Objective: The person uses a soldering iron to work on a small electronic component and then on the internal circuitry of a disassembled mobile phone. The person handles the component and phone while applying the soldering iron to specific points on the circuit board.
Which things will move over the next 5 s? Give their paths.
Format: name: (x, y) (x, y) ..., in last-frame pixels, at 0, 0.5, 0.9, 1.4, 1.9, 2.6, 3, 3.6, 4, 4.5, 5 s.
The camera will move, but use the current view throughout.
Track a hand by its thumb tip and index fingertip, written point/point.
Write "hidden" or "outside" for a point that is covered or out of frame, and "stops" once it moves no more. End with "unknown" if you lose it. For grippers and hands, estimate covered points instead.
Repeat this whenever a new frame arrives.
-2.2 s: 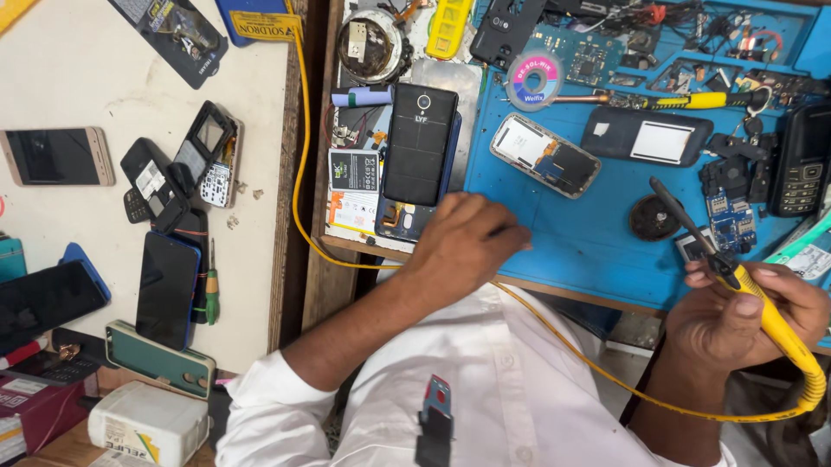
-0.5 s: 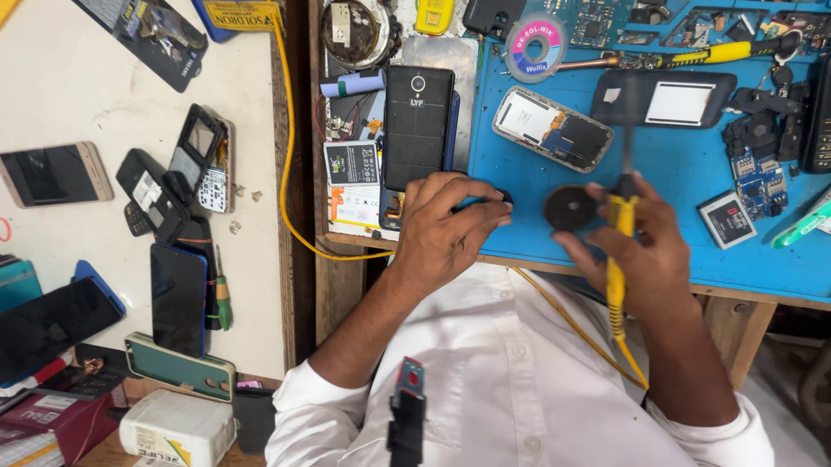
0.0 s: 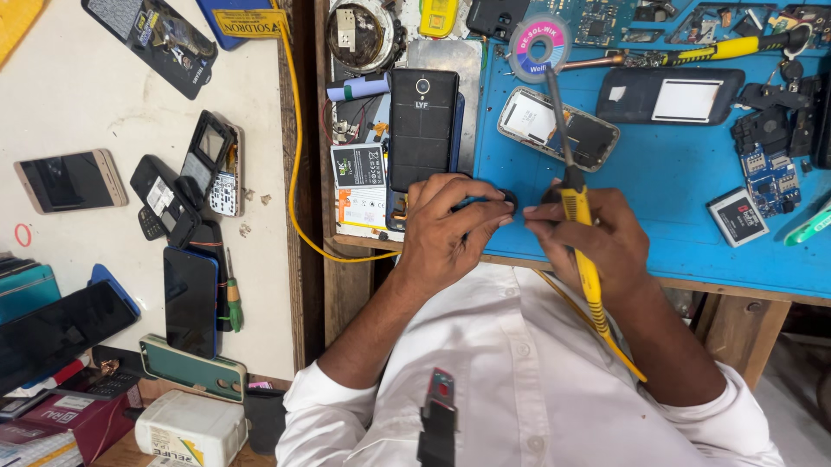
yellow soldering iron: (578, 218) (593, 213) (602, 217) (608, 218) (688, 230) (685, 270) (665, 305) (661, 303) (659, 297) stops
left hand: (507, 221)/(508, 212) (530, 230)/(527, 200) (533, 221)/(544, 212) (540, 214)/(542, 206) stops
right hand: (528, 223)/(554, 232) (550, 221)/(569, 231) (555, 220)/(579, 234) (559, 223)/(583, 234) (613, 243)/(648, 238) (677, 268)/(712, 255) (647, 301)/(668, 286) (641, 293)/(668, 276) (637, 289)/(666, 274) stops

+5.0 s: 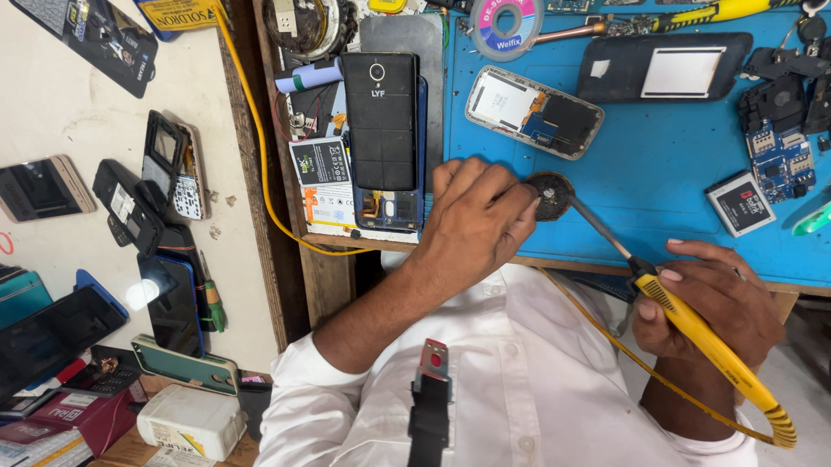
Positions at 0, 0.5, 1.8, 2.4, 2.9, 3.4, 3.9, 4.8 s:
yellow soldering iron: (665, 300) (664, 298) (647, 298) (647, 295) (648, 296) (648, 294) (643, 292) (748, 293)
right hand: (645, 288)/(673, 271) (642, 288)/(672, 272) (622, 285)/(649, 276) (623, 278)/(648, 263) (627, 275)/(650, 266) (632, 274)/(654, 266) (623, 278)/(649, 268) (737, 305)/(768, 277)

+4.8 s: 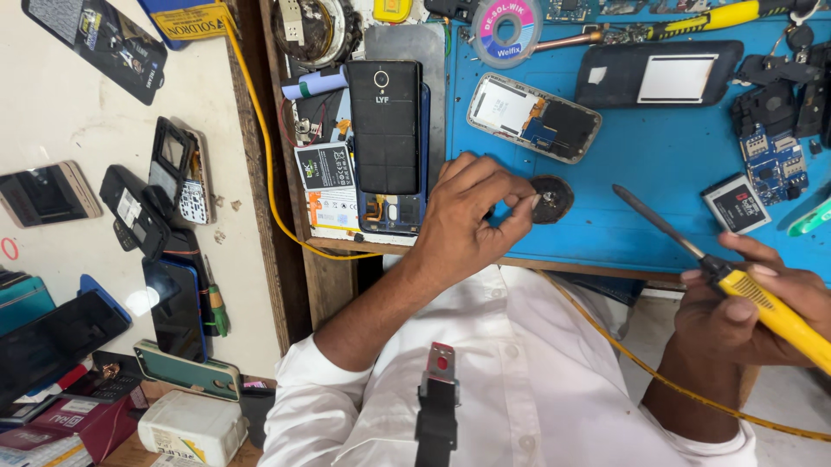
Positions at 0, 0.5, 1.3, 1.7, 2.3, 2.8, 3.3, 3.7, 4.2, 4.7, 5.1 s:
yellow soldering iron: (745, 291) (703, 292) (651, 289) (651, 289) (655, 291) (735, 289) (729, 285) (738, 290) (763, 278) (751, 258) (730, 174)
opened white phone with exposed circuit board: (534, 118) (534, 118) (534, 118) (534, 118) (534, 118) (534, 118) (534, 118) (534, 118) (534, 118) (541, 113) (515, 120)
left hand: (530, 200)/(527, 200) (535, 205)/(533, 200) (538, 205)/(535, 197) (539, 206)/(536, 199) (537, 203)/(535, 197) (530, 200)/(527, 200) (534, 202)/(525, 202) (518, 194)/(510, 186) (493, 120)/(501, 106) (503, 119)/(517, 101) (474, 172)/(474, 162)
right hand: (735, 302)/(765, 274) (692, 286)/(720, 266) (631, 269)/(655, 258) (629, 272)/(655, 263) (642, 274)/(665, 265) (729, 290)/(763, 269) (714, 295)/(755, 264) (721, 302)/(763, 271) (760, 275)/(784, 255) (725, 250)/(710, 242) (671, 197)/(688, 195)

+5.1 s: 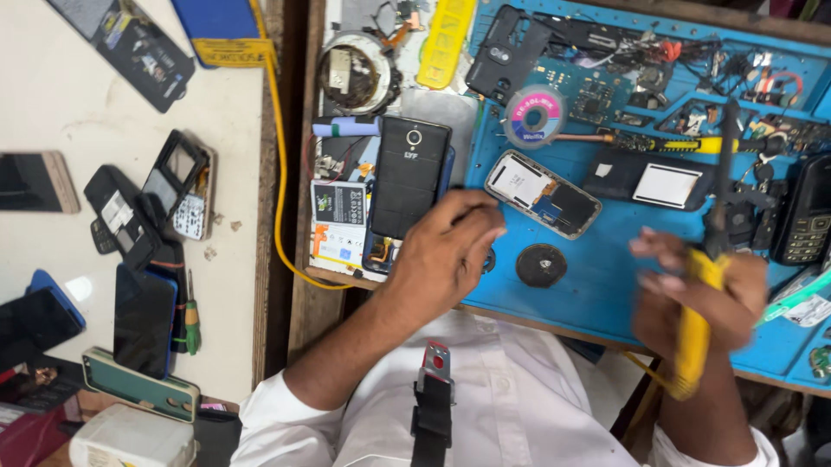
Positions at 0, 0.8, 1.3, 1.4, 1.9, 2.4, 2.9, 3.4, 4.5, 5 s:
yellow soldering iron: (705, 272) (612, 246) (619, 212) (621, 209) (635, 210) (656, 216) (676, 223) (641, 231) (653, 218) (669, 195)
opened white phone with exposed circuit board: (543, 195) (529, 201) (533, 187) (531, 187) (512, 203) (523, 200) (544, 209) (553, 222) (594, 193) (594, 193)
dark phone housing with white label: (649, 179) (649, 179) (612, 181) (613, 180) (618, 184) (626, 188) (636, 196) hidden (740, 159) (738, 151)
left hand: (498, 231)/(499, 222) (511, 252)/(508, 242) (553, 280)/(551, 273) (550, 279)/(547, 270) (496, 268)/(497, 261) (506, 232)/(508, 221) (512, 241)/(515, 232) (509, 267)/(511, 262) (511, 191)/(507, 180) unknown
right hand: (655, 282)/(672, 283) (585, 259)/(587, 258) (594, 215)/(592, 210) (602, 215)/(597, 209) (607, 222)/(607, 225) (622, 219)/(631, 224) (621, 231)/(650, 232) (615, 219)/(624, 214) (641, 219)/(654, 188) (632, 212)/(659, 191)

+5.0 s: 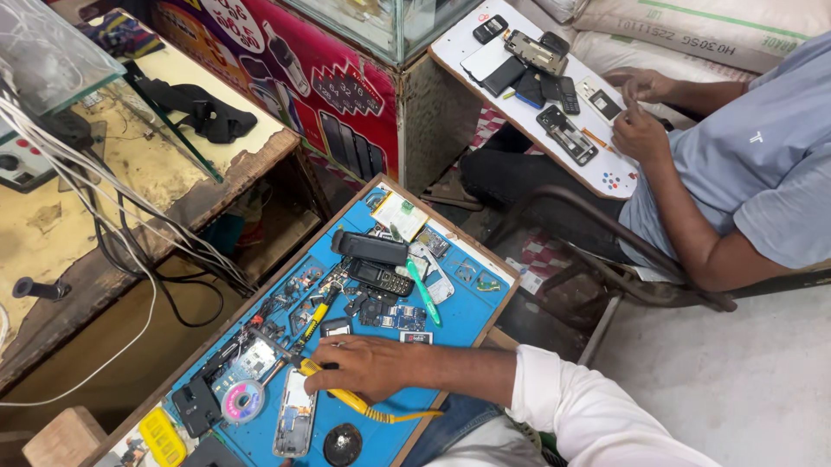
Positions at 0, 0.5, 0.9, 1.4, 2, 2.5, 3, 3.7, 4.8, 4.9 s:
yellow soldering iron: (325, 380) (390, 396) (390, 392) (398, 409) (412, 416) (406, 419) (410, 420) (404, 418) (407, 426) (407, 426)
opened white phone with exposed circuit board: (296, 413) (296, 413) outside (290, 464) (287, 461) (285, 460) (284, 460) (279, 458) (283, 452) (283, 452)
dark phone housing with white label: (335, 330) (360, 393) stops
right hand: (335, 398)/(309, 391) (378, 390)/(365, 366) (383, 412)/(384, 403) (387, 434)/(398, 416) (414, 437)/(413, 398) (405, 433)/(400, 404) (409, 429)/(401, 407) (402, 426)/(395, 404) (400, 430)/(401, 410) (400, 429)/(401, 410)

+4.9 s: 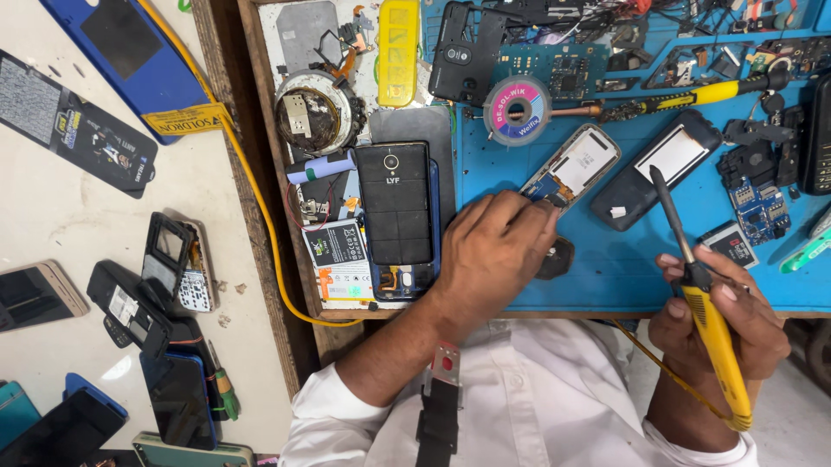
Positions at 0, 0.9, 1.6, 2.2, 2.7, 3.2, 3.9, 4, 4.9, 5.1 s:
yellow soldering iron: (701, 304) (699, 314) (688, 320) (674, 317) (666, 308) (667, 305) stops
left hand: (557, 220)/(549, 212) (559, 216)/(545, 219) (555, 219)/(541, 225) (553, 220)/(537, 225) stops
right hand: (679, 287)/(723, 286) (679, 294)/(717, 292) (676, 318)/(708, 298) (657, 321)/(693, 297) (647, 311)/(677, 284) (653, 308)/(683, 284) (651, 306)/(681, 280) (650, 306)/(680, 279) (643, 298)/(673, 272) (642, 300)/(674, 272)

